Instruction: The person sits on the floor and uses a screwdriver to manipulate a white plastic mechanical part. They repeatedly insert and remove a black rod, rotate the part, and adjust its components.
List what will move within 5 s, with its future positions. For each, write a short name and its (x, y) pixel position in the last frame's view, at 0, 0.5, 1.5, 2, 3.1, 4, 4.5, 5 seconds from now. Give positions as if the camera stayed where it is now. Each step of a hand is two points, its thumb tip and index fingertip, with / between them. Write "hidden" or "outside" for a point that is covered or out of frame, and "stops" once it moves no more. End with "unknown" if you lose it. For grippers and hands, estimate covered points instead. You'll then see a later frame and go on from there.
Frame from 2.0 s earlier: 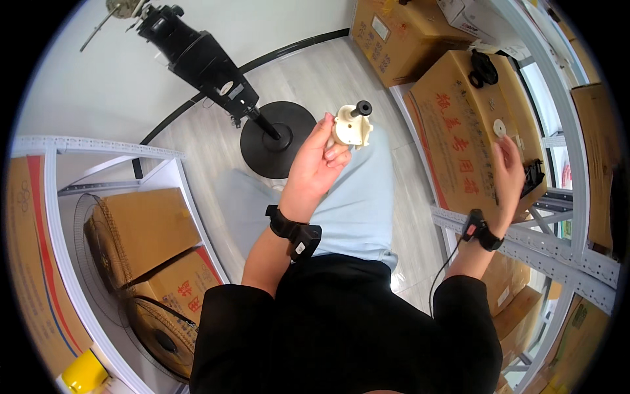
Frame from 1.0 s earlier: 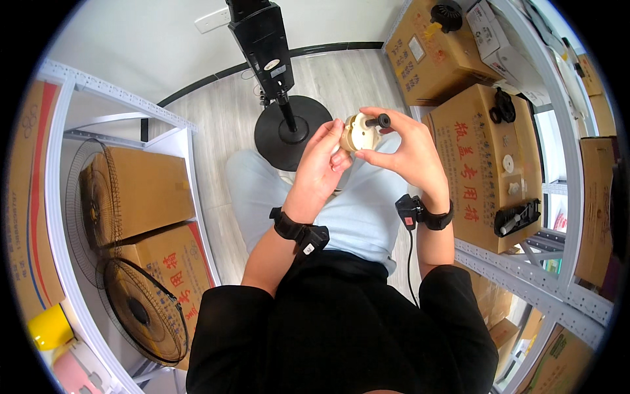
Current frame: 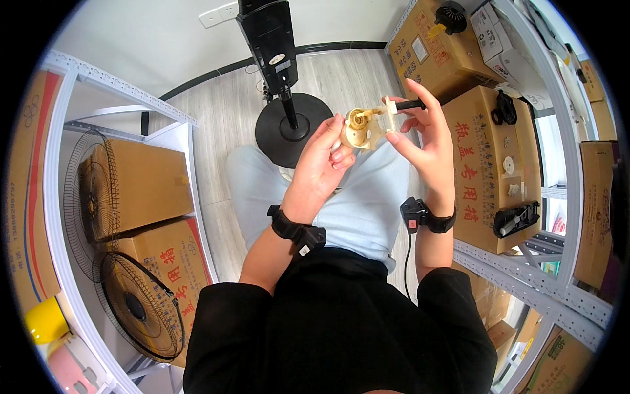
cream plastic gearbox housing: (359, 130) (360, 129) (352, 123) (352, 123) (378, 126) (362, 130) (356, 132) (363, 130)
white gearbox cover with black rod: (391, 112) (397, 112) (383, 108) (386, 107) (392, 99) (375, 104) (367, 105) (373, 103)
right hand: (386, 135)/(409, 80) (399, 126)/(409, 80) (383, 121)/(402, 83) (382, 121)/(406, 82) (399, 105)/(402, 81) (372, 111)/(393, 85) (356, 117)/(391, 86) (360, 116)/(397, 85)

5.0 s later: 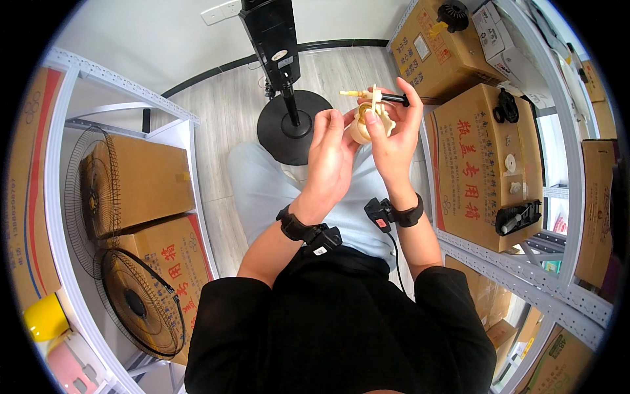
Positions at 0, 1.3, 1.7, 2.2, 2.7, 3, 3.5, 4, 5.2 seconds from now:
cream plastic gearbox housing: (366, 125) (352, 119) (351, 116) (353, 115) (355, 117) (358, 120) (357, 125) (353, 129) (349, 146)
white gearbox cover with black rod: (376, 98) (394, 102) (377, 127) (373, 128) (373, 129) (388, 118) (396, 103) (378, 101) (371, 104)
left hand: (333, 111)/(344, 112) (335, 112)/(338, 109) (339, 111)/(342, 108) (342, 111)/(345, 110) (345, 112)/(349, 112) (345, 112)/(348, 110) (337, 109)/(345, 112) (334, 106)/(349, 109) (354, 121)/(361, 119)
right hand: (363, 112)/(400, 81) (382, 121)/(419, 76) (374, 149)/(386, 90) (373, 152)/(377, 98) (374, 152)/(375, 99) (381, 142)/(405, 83) (390, 122)/(419, 75) (373, 118)/(399, 81) (390, 100)/(361, 93)

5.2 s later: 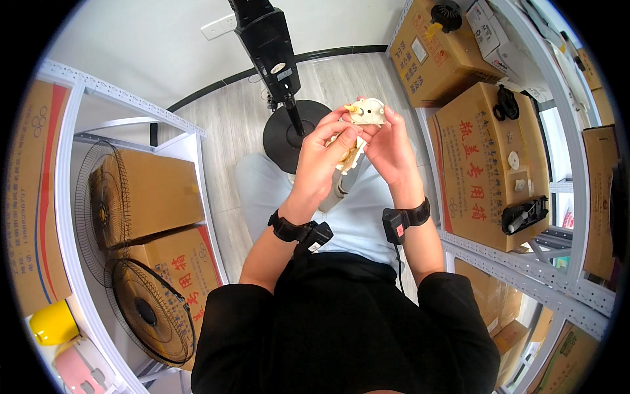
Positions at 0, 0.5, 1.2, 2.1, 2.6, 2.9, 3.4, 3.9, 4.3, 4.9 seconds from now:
cream plastic gearbox housing: (348, 154) (340, 153) (345, 152) (341, 152) (339, 152) (340, 154) (341, 155) (341, 154) (339, 156) (335, 155)
white gearbox cover with black rod: (367, 111) (368, 111) (364, 113) (356, 115) (355, 115) (355, 116) (357, 116) (362, 115) (356, 119) (351, 122)
left hand: (350, 129)/(357, 126) (336, 128)/(348, 126) (340, 124)/(354, 127) (336, 124)/(348, 124) (334, 125)/(347, 125) (335, 125)/(348, 126) (335, 126)/(349, 126) (330, 125)/(344, 126) stops
right hand: (386, 106)/(357, 101) (389, 104)/(353, 101) (384, 107)/(348, 100) (378, 110)/(352, 103) (378, 109)/(357, 103) (367, 134)/(369, 119) (359, 128)/(366, 100) (365, 124)/(365, 98) (361, 128)/(355, 104) (363, 138)/(363, 120)

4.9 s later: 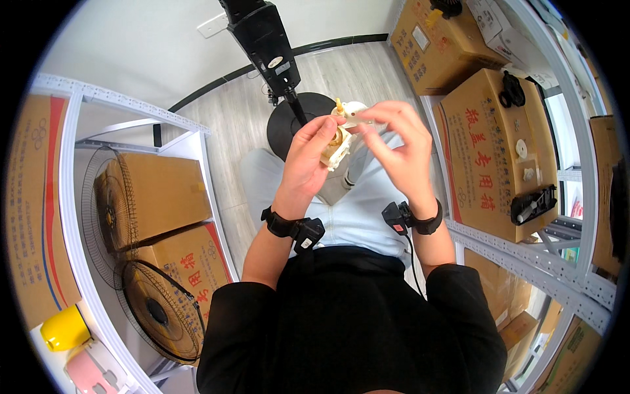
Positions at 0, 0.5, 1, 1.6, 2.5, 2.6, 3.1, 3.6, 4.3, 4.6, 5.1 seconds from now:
cream plastic gearbox housing: (337, 149) (340, 154) (340, 158) (335, 153) (332, 157) (331, 158) (326, 166) (326, 165) (332, 156) (333, 157) (334, 160)
white gearbox cover with black rod: (351, 113) (352, 117) (353, 123) (358, 119) (352, 119) (352, 119) (348, 129) (355, 129) (361, 125) (363, 126) (365, 130)
left hand: (326, 120)/(343, 120) (334, 124)/(349, 126) (337, 130)/(352, 132) (322, 121)/(339, 115) (321, 129)/(334, 113) (317, 130)/(333, 115) (304, 129)/(331, 119) (309, 124)/(340, 116) (319, 123)/(348, 114) (321, 124)/(349, 116) (322, 127)/(351, 118)
right hand: (364, 130)/(363, 111) (358, 137)/(354, 127) (360, 138)/(360, 129) (360, 135)/(361, 124) (359, 151)/(355, 133) (358, 152)/(354, 133) (371, 141)/(379, 103) (373, 134)/(363, 98) (372, 132)/(366, 102) (369, 135)/(364, 98) (359, 141)/(354, 99)

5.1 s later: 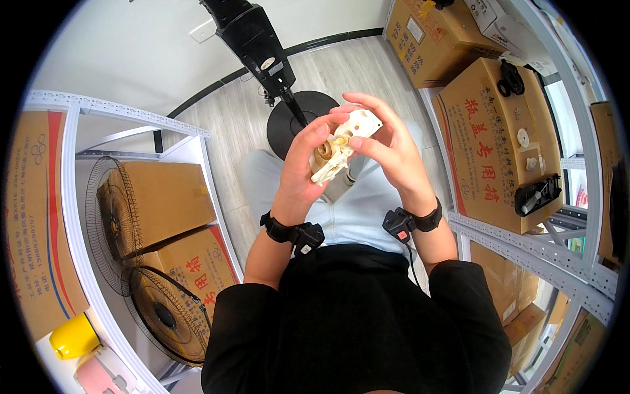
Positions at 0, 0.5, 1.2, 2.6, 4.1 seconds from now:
cream plastic gearbox housing: (329, 160) (331, 161) (333, 161) (326, 151) (326, 135)
white gearbox cover with black rod: (358, 127) (359, 128) (361, 127) (349, 110) (352, 100)
left hand: (315, 127)/(344, 116) (322, 130)/(347, 116) (326, 129)/(349, 116) (312, 120)/(334, 104) (312, 118)/(332, 109)
right hand: (352, 139)/(346, 96) (353, 141)/(345, 99) (353, 136)/(344, 101) (364, 126)/(353, 108) (374, 120)/(360, 100)

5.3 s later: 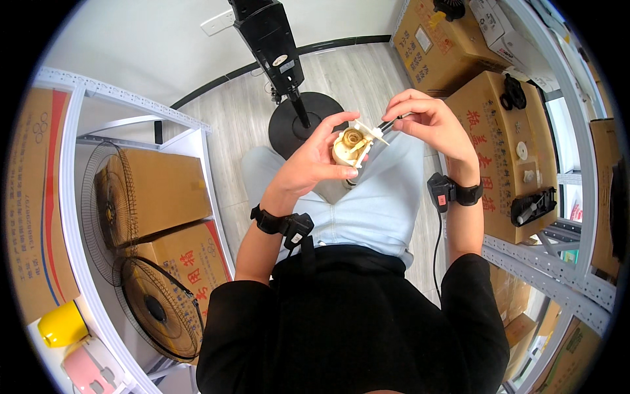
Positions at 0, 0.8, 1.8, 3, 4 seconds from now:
cream plastic gearbox housing: (349, 149) (357, 152) (358, 159) (353, 147) (350, 139)
left hand: (356, 175)/(356, 115) (363, 181)/(360, 110) (365, 184)/(371, 126) (369, 169)/(354, 110) (363, 159)/(343, 102)
right hand: (401, 125)/(387, 118) (412, 116)/(397, 107) (411, 136)/(394, 133) (369, 163)/(371, 117) (365, 162)/(359, 107)

